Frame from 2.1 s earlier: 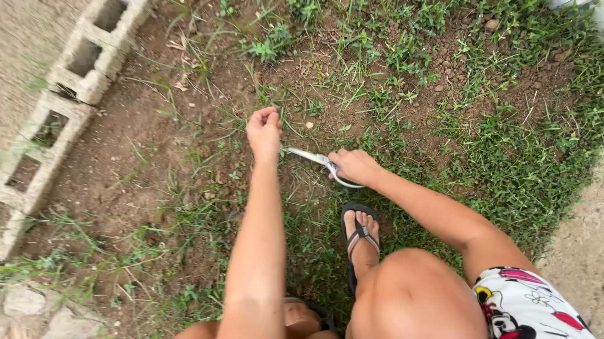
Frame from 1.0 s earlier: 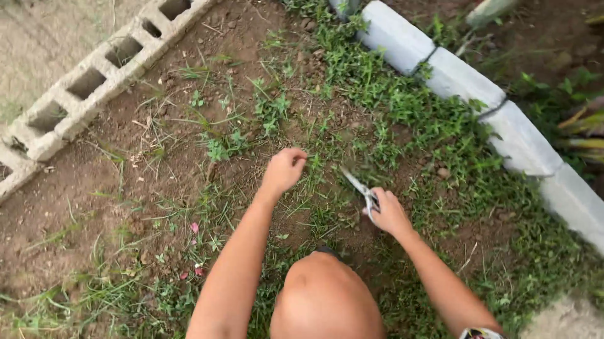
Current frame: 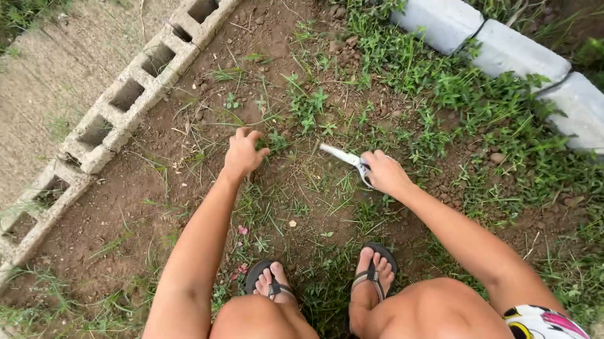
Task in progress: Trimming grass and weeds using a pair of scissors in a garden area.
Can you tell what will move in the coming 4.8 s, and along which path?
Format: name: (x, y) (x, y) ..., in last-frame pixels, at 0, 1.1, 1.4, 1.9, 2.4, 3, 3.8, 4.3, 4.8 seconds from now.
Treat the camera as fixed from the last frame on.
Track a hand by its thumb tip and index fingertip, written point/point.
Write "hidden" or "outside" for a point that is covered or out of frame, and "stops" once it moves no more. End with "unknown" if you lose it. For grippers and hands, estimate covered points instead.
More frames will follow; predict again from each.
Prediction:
white-handled scissors: (357, 162) (275, 142) (276, 141) (236, 162) (214, 162) (215, 115) (199, 98) (190, 93) (178, 112)
left hand: (267, 150)/(261, 135) (235, 135)/(238, 114) (215, 131)/(215, 134) (192, 166)/(188, 175) (109, 182)/(121, 191) (106, 202)/(116, 208) (126, 206)/(138, 211) (147, 177)/(155, 186) (129, 196)/(141, 200)
right hand: (367, 174)/(366, 161) (284, 159)/(282, 133) (282, 153)/(285, 139) (249, 164)/(236, 150) (229, 182)/(217, 154) (220, 139)/(221, 111) (200, 120)/(203, 89) (199, 115)/(194, 83) (194, 114)/(177, 101)

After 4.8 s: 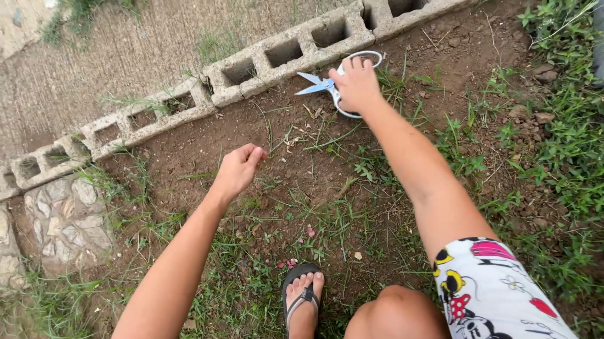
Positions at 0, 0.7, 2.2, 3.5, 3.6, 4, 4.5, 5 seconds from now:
white-handled scissors: (331, 85) (280, 129) (462, 115) outside (599, 286) (579, 261) outside outside
left hand: (260, 149)/(263, 155) (254, 162)/(258, 166) (354, 158)/(354, 165) (491, 182)/(483, 189) (506, 187)/(496, 193) (445, 166)/(445, 174) (551, 192)/(538, 186) (525, 180)/(513, 174)
right hand: (343, 95)/(337, 74) (289, 119)/(289, 116) (475, 128)/(480, 120) (599, 322)/outside (563, 297)/outside (570, 274)/(590, 267) (589, 309)/outside (603, 275)/outside

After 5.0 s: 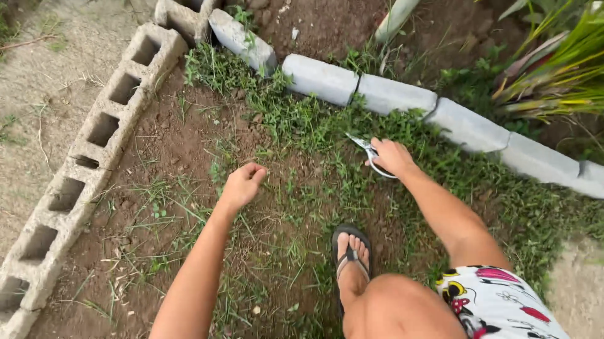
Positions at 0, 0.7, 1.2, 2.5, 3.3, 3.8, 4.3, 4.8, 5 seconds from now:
white-handled scissors: (369, 148) (328, 120) (336, 128) (334, 146) (432, 144) (409, 148) (406, 165) (402, 157) (385, 145)
left hand: (263, 171)/(261, 170) (280, 128)/(279, 130) (265, 140)/(261, 141) (247, 160)/(245, 159) (249, 165)/(246, 165) (307, 150)/(306, 150) (328, 143)/(328, 145) (328, 133)/(328, 136) (331, 133)/(329, 135)
right hand: (365, 168)/(377, 149) (327, 143)/(334, 115) (333, 146)/(341, 131) (331, 157)/(343, 146) (426, 163)/(433, 137) (413, 159)/(415, 153) (401, 186)/(414, 168) (396, 177)/(406, 154) (375, 164)/(395, 144)

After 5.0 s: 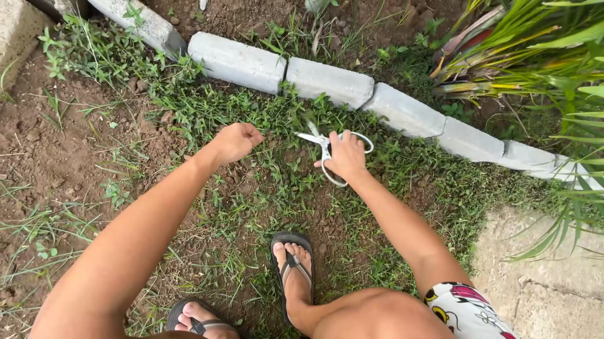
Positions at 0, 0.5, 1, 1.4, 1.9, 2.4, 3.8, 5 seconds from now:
white-handled scissors: (325, 143) (354, 141) (371, 175) (393, 171) (380, 190) (362, 187) (328, 196) (247, 199)
left hand: (260, 139)/(259, 140) (254, 136)/(254, 139) (234, 139)/(235, 143) (237, 145)/(241, 147) (220, 148)/(223, 149) (229, 150)/(232, 152) (210, 147)/(212, 151) (167, 150)/(171, 154)
right hand: (316, 165)/(336, 141) (342, 157)/(359, 136) (356, 183)/(374, 169) (384, 184)/(398, 169) (370, 206)/(383, 186) (349, 199)/(365, 194) (331, 214)/(330, 184) (258, 223)/(247, 189)

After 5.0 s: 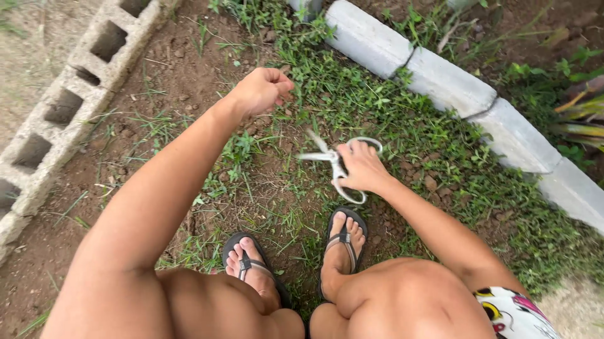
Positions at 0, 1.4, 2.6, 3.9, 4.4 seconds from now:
white-handled scissors: (334, 157) (266, 141) (277, 139) (233, 153) (219, 172)
left hand: (291, 85)/(291, 90) (225, 93)/(227, 98) (206, 86)/(210, 91) (143, 126)/(150, 131) (123, 156)/(129, 157)
right hand: (336, 183)/(338, 148) (268, 172)/(276, 132) (282, 162)/(281, 130) (236, 165)/(246, 149) (223, 175)/(227, 168)

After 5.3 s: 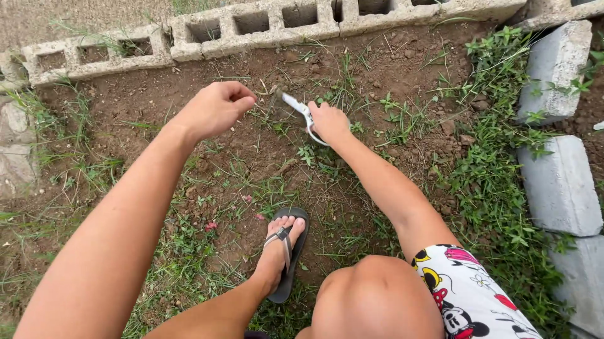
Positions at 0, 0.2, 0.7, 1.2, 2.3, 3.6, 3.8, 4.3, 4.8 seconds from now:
white-handled scissors: (306, 112) (293, 122) (250, 132) (270, 177) (319, 167) (501, 147) (520, 195) (514, 157) (519, 198)
left hand: (252, 101)/(252, 100) (251, 106)/(253, 109) (202, 120)/(205, 120) (238, 101)/(238, 99) (268, 99)/(266, 93) (409, 93)/(403, 94) (428, 90)/(422, 92) (403, 84)/(398, 86) (419, 90)/(413, 92)
right hand: (306, 127)/(316, 111) (292, 140)/(300, 123) (249, 142)/(259, 134) (278, 173)/(270, 167) (317, 180)/(326, 168) (482, 152)/(505, 155) (498, 202)/(532, 200) (490, 161)/(523, 165) (495, 200)/(527, 201)

